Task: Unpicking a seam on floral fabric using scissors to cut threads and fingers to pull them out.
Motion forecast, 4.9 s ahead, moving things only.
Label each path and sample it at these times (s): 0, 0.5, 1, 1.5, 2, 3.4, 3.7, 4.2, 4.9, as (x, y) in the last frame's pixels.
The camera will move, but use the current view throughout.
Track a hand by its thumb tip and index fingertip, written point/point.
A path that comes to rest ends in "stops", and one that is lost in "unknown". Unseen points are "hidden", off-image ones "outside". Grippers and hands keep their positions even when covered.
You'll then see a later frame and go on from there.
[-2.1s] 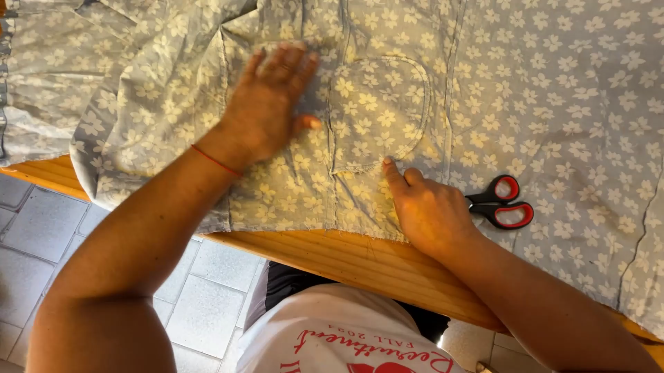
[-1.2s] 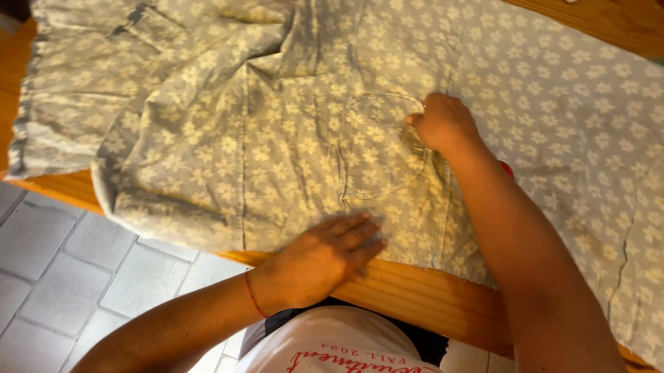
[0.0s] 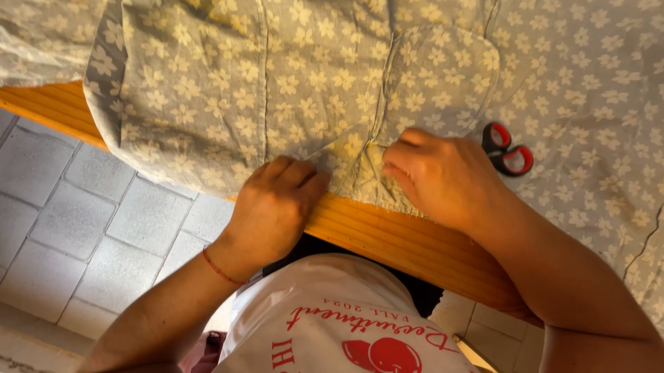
scissors with black and red handles: (490, 159) (465, 184) (483, 183) (496, 179) (484, 178) stops
left hand: (318, 180)/(323, 183) (340, 180)/(336, 187) (368, 188)/(367, 183) (372, 182)/(372, 183) (365, 178)/(367, 182) (369, 191)/(369, 195) (371, 192)/(371, 197) (373, 189)/(371, 195) (383, 191)/(384, 192)
right hand: (389, 167)/(403, 171) (377, 204)/(384, 201) (396, 177)/(391, 178) (403, 168)/(403, 179) (392, 187)/(389, 197) (385, 193)/(387, 195) (389, 195)/(393, 197) (393, 201)/(401, 192) (395, 187)/(406, 190)

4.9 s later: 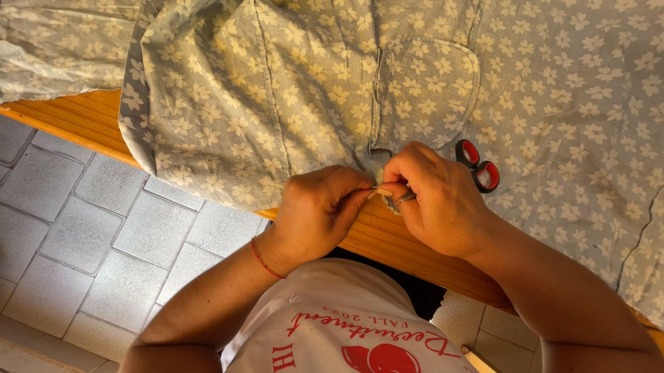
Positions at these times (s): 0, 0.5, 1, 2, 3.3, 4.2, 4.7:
scissors with black and red handles: (468, 172) (503, 169) (500, 172) (496, 179) (490, 181) (506, 172) (486, 148)
left hand: (370, 185)/(372, 185) (400, 171)/(406, 170) (381, 162)/(384, 165) (395, 192)/(373, 174) (376, 168)/(378, 173) (365, 163)/(373, 166) (365, 168)/(370, 172)
right hand: (384, 183)/(394, 185) (411, 172)/(419, 182) (425, 143)/(437, 146) (402, 169)/(401, 178) (398, 165)/(398, 172) (413, 163)/(408, 165) (404, 154)/(399, 134)

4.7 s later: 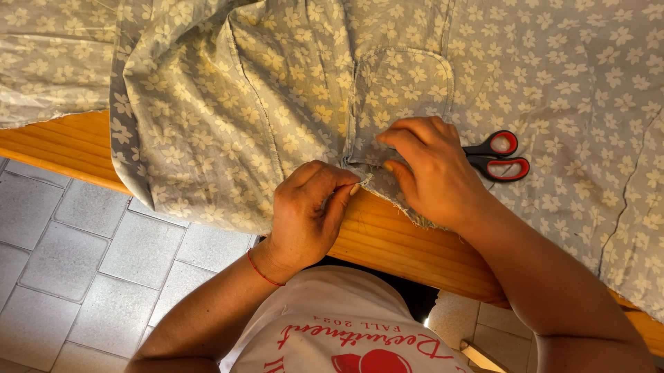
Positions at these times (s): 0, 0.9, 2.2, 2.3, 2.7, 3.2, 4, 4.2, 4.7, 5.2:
left hand: (353, 179)/(359, 182) (358, 202)/(366, 206) (365, 207)/(374, 204) (366, 208)/(373, 205) (365, 208)/(375, 205) (357, 194)/(372, 191) (365, 194)/(364, 196) (368, 200)/(366, 198) (359, 189)/(365, 186) (368, 168)/(365, 164)
right hand: (390, 161)/(383, 141) (382, 185)/(380, 193) (376, 187)/(384, 192) (377, 186)/(383, 194) (376, 186)/(384, 193) (375, 189)/(383, 194) (372, 192)/(384, 191) (370, 191)/(383, 190) (372, 192)/(382, 191) (374, 191)/(385, 164)

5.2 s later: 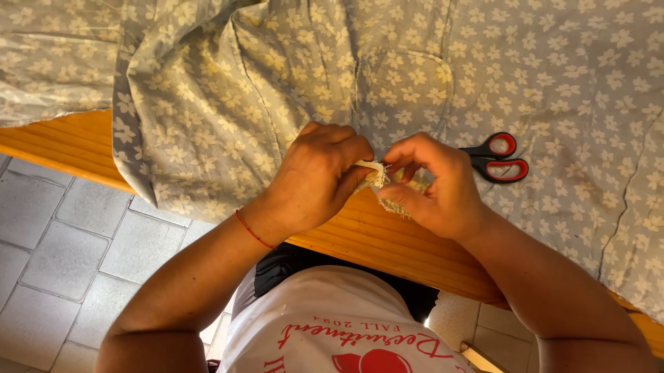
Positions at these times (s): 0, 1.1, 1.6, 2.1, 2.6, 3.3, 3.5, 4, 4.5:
scissors with black and red handles: (471, 156) (504, 153) (515, 148) hidden hidden (520, 135) (517, 133) (513, 128) (523, 125)
grey floral fabric garment: (365, 111) (395, 74) (392, 64) (396, 58) (396, 62) (390, 55) stops
left hand: (369, 168)/(366, 164) (416, 116)/(418, 109) (409, 107)/(411, 104) (424, 103)/(416, 93) (421, 100)/(419, 98) (414, 87)/(413, 86) stops
right hand: (375, 191)/(386, 164) (423, 151)/(427, 157) (443, 139)/(434, 117) (400, 128)/(436, 97) (438, 116)/(438, 124) (437, 107)/(431, 117) (434, 101)/(433, 113) (435, 98)/(436, 101) (436, 99)/(431, 101)

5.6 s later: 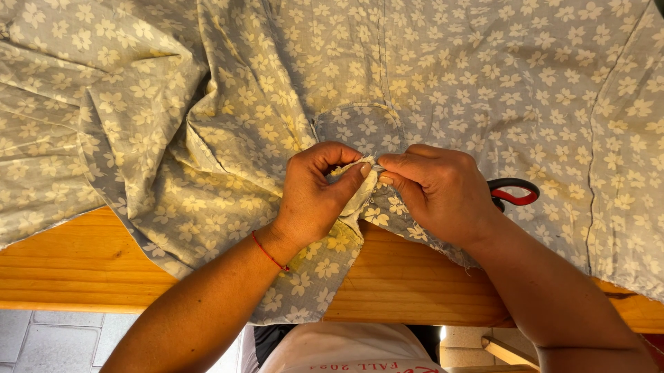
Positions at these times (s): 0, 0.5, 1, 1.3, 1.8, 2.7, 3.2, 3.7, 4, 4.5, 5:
scissors with black and red handles: (472, 183) (476, 187) (482, 188) hidden hidden hidden (497, 195) (494, 172) (487, 182) stops
left hand: (364, 163)/(365, 165) (367, 165)/(368, 167) (368, 162)/(364, 167) (363, 159)/(364, 162) (375, 175)/(361, 172) (377, 177)/(375, 174) (367, 166)/(363, 176) (359, 164)/(357, 176) (360, 167)/(358, 177) stops
right hand: (391, 167)/(372, 159) (394, 159)/(380, 161) (415, 176)/(416, 105) (406, 170)/(390, 121) (384, 172)/(388, 172) (387, 169)/(387, 173) (423, 169)/(414, 102) (412, 169)/(381, 157) (390, 167)/(394, 172) (391, 164)/(396, 176) (394, 163)/(399, 182)

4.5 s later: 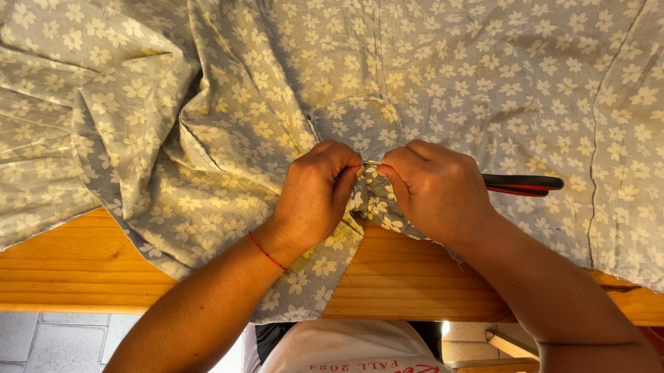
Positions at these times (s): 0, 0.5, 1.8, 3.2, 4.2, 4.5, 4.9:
scissors with black and red handles: (481, 179) (482, 180) (450, 170) (476, 173) (473, 179) (475, 177) (476, 174)

